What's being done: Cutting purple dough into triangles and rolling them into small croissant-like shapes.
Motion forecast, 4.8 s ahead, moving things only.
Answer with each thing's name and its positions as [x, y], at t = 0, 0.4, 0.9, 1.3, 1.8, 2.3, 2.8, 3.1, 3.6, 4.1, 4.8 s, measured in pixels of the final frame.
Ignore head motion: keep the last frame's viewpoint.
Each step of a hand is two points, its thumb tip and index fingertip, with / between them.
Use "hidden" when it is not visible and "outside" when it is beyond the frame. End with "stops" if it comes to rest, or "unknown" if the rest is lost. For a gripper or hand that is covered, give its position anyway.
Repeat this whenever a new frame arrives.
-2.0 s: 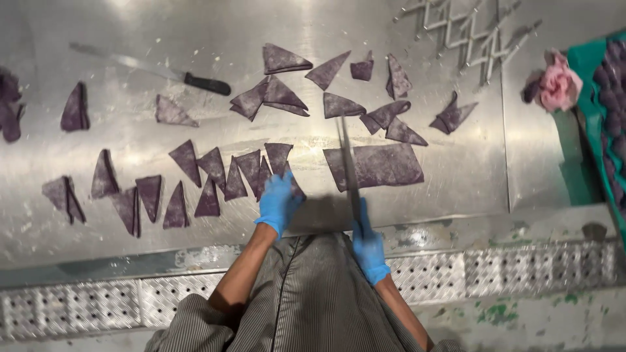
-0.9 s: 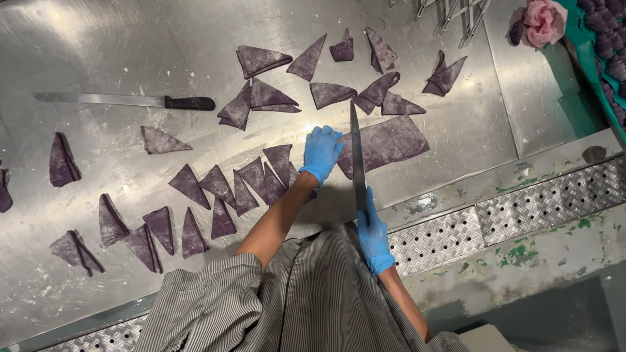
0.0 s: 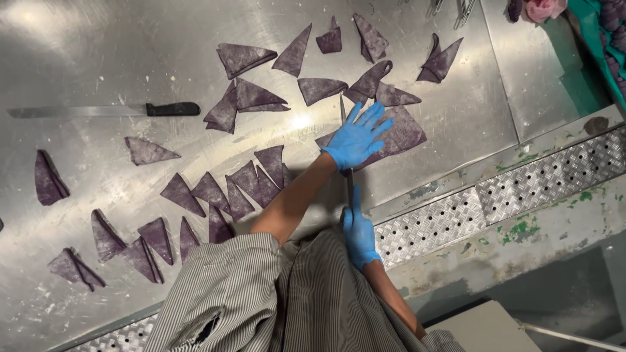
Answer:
large chef's knife: [348, 168] [349, 157] [349, 158] [357, 162] [368, 151] [361, 151] [360, 152] [362, 155] [359, 153] [356, 157] [400, 157]
purple dough triangle: hidden [341, 156] [339, 157] [312, 166] [346, 154] stops
purple dough triangle: hidden hidden hidden hidden hidden hidden hidden hidden hidden [382, 157] [367, 179]
left hand: [382, 144]/[390, 119] [346, 129]/[338, 104] [334, 150]/[331, 143] [313, 164]/[310, 150] [347, 173]/[344, 159] [341, 173]/[343, 169] [350, 172]/[346, 168] [383, 115]/[376, 89] [352, 129]/[335, 112] [356, 166]/[345, 165] [357, 157]/[346, 136]
right hand: [346, 210]/[358, 188] [344, 210]/[354, 191] [347, 209]/[358, 187] [363, 210]/[374, 186] [394, 191]/[393, 165] [390, 187]/[385, 162] [389, 189]/[385, 165] [388, 191]/[384, 167] [384, 195]/[382, 175] [384, 197]/[380, 173] [399, 209]/[409, 186]

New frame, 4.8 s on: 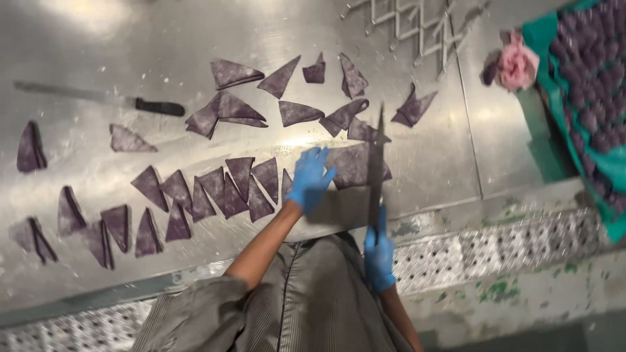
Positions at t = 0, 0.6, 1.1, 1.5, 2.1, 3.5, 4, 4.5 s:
large chef's knife: [377, 176] [393, 186] [411, 188] [379, 185] [324, 186] [320, 195] [320, 184] [319, 180]
folded purple dough strip: [354, 165] [367, 159] [357, 173] [324, 185] stops
left hand: [334, 169]/[326, 147] [353, 156]/[351, 148] [357, 175]/[359, 164] [293, 171]/[289, 156] [309, 179]/[311, 164] [354, 182]/[366, 158] [315, 163]/[314, 140] [304, 177]/[302, 171]
right hand: [368, 226]/[381, 205] [369, 235]/[390, 219] [380, 233]/[402, 217] [364, 234]/[383, 215] [318, 238]/[335, 216] [313, 235]/[327, 216] stops

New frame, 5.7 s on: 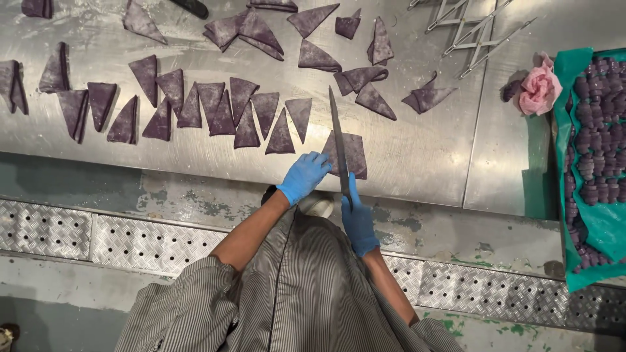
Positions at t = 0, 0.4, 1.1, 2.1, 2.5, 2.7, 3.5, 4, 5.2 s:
large chef's knife: [340, 152] [343, 161] [334, 151] [380, 200] [373, 198] [370, 197] [361, 194] [364, 198] [376, 197]
purple dough triangle: hidden hidden [321, 153] hidden hidden hidden [376, 216] stops
left hand: [323, 172]/[328, 165] [373, 140]/[387, 113] [329, 172]/[316, 143] [352, 174]/[361, 151] [361, 167]/[368, 151] [360, 166]/[367, 149] [393, 186]/[416, 168] [387, 169]/[403, 147] [349, 151]/[354, 141]
right hand: [344, 198]/[354, 176] [345, 206]/[354, 182] [338, 203]/[348, 181] [350, 235]/[372, 221] [342, 235]/[364, 222] [341, 233]/[363, 220] [332, 230]/[355, 217] [331, 230]/[353, 219] [342, 236]/[364, 223]

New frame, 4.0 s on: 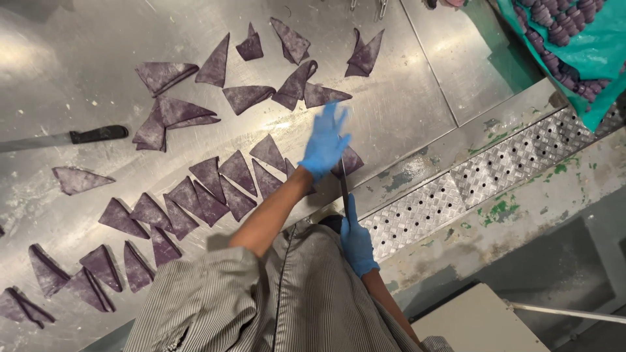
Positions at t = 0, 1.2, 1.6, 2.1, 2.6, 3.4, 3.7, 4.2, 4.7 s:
large chef's knife: [343, 176] [350, 168] [408, 141] outside outside [273, 44] stops
folded purple dough strip: [348, 161] [348, 161] [348, 161] [342, 151] [339, 146] [315, 175] [305, 188] stops
purple dough triangle: hidden [316, 152] [292, 132] [244, 167] stops
thin purple dough piece: [366, 55] [366, 55] [366, 55] [366, 55] [366, 55] [376, 91] [378, 125] [371, 150] [368, 138]
left hand: [348, 141]/[347, 115] [310, 148]/[308, 138] [316, 151]/[308, 131] [337, 167]/[330, 158] [344, 163]/[320, 159] [350, 175]/[345, 166] [364, 160]/[367, 145] [377, 156]/[367, 150] [384, 163]/[382, 164]
right hand: [343, 220]/[353, 199] [354, 218]/[363, 195] [405, 192]/[434, 169] [355, 63]/[355, 21] [307, 24]/[308, 5] [385, 91]/[378, 91] [385, 132]/[380, 134] [373, 132]/[361, 148] [361, 128]/[353, 133]

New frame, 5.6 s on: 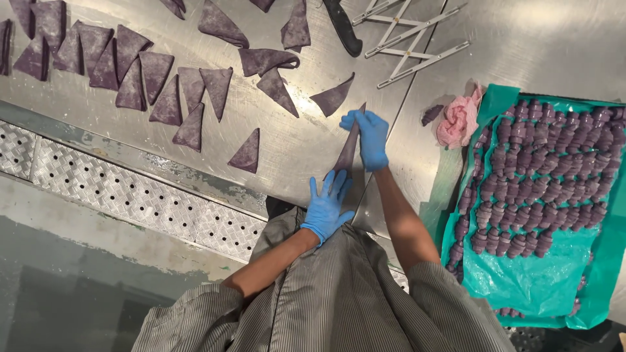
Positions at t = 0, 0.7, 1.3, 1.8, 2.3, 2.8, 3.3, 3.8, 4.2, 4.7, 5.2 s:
thin purple dough piece: [348, 150] [345, 147] [356, 167] [356, 168] [354, 170] stops
left hand: [354, 214]/[348, 180] [351, 219]/[356, 181] [335, 184]/[342, 175] [334, 181]/[335, 175] [332, 186]/[337, 180] [341, 179]/[341, 168] [333, 191]/[339, 179] [339, 186]/[338, 179] [343, 179]/[346, 165] stops
right hand: [358, 114]/[352, 113] [367, 110]/[372, 99] [365, 190]/[363, 179] [361, 195]/[356, 183] [362, 196]/[357, 183] [353, 185]/[356, 182] [351, 193]/[352, 182] [347, 187]/[354, 182] [346, 187]/[351, 180] [349, 184]/[350, 174] [350, 180]/[351, 168]

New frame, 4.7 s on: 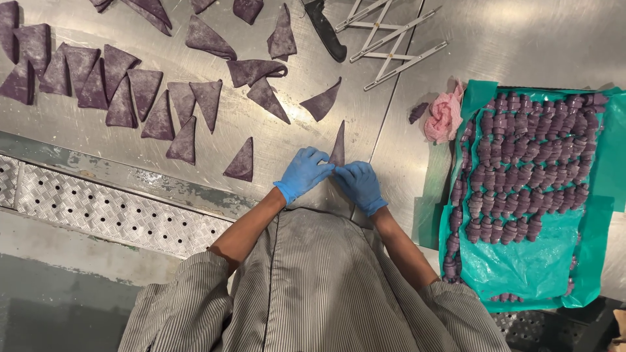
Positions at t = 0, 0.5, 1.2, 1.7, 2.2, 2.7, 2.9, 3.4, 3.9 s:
thin purple dough piece: [337, 154] [336, 156] [339, 158] [353, 156] [364, 166] [374, 179] [373, 179] [383, 181] [394, 183]
left hand: [331, 174]/[332, 166] [331, 172]/[332, 161] [337, 171]/[342, 151] [346, 154]/[352, 148] [359, 174]/[365, 162] [368, 185]/[375, 167] [374, 191]/[381, 170] [377, 193]/[382, 167] [393, 197]/[398, 173]
right hand: [336, 177]/[337, 166] [337, 172]/[337, 161] [340, 171]/[344, 159] [354, 161]/[365, 134] [372, 176]/[375, 144] [386, 183]/[394, 148] [384, 186]/[392, 151] [392, 189]/[404, 157] [406, 194]/[421, 165]

